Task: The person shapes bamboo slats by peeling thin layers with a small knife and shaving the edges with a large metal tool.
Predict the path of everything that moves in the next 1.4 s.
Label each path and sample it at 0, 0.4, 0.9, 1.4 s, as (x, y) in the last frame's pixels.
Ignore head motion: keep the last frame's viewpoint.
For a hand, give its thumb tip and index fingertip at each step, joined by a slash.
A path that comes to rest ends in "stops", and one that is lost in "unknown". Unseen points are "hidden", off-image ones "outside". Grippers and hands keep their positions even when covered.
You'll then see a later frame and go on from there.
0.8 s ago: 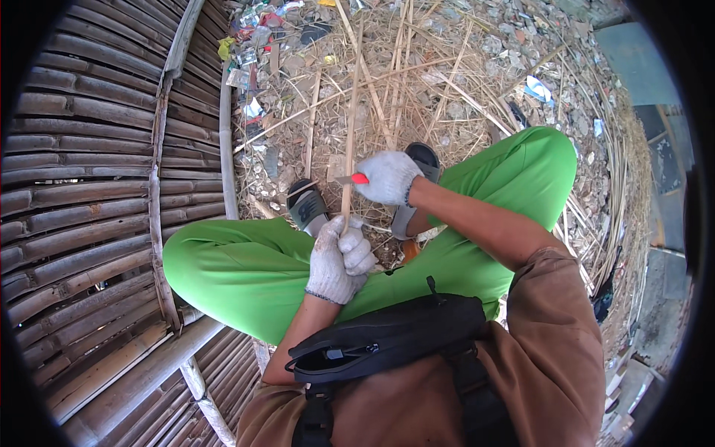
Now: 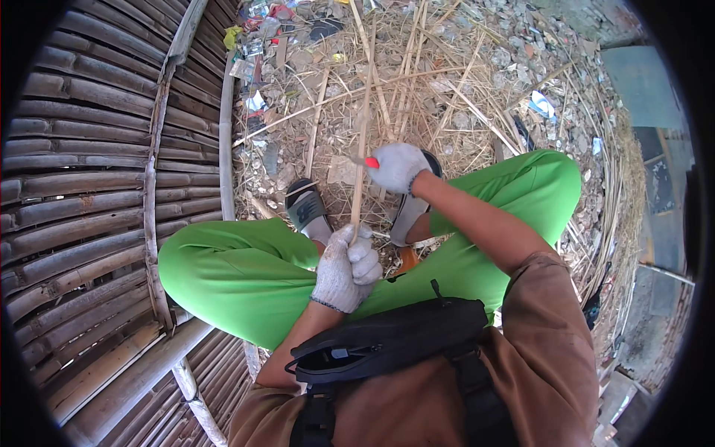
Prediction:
small red-handled knife: (370, 162) (367, 184) (369, 135) (371, 154)
right hand: (373, 169)/(382, 170) (368, 191)/(378, 191) (372, 143)/(381, 144) (371, 162)/(382, 162)

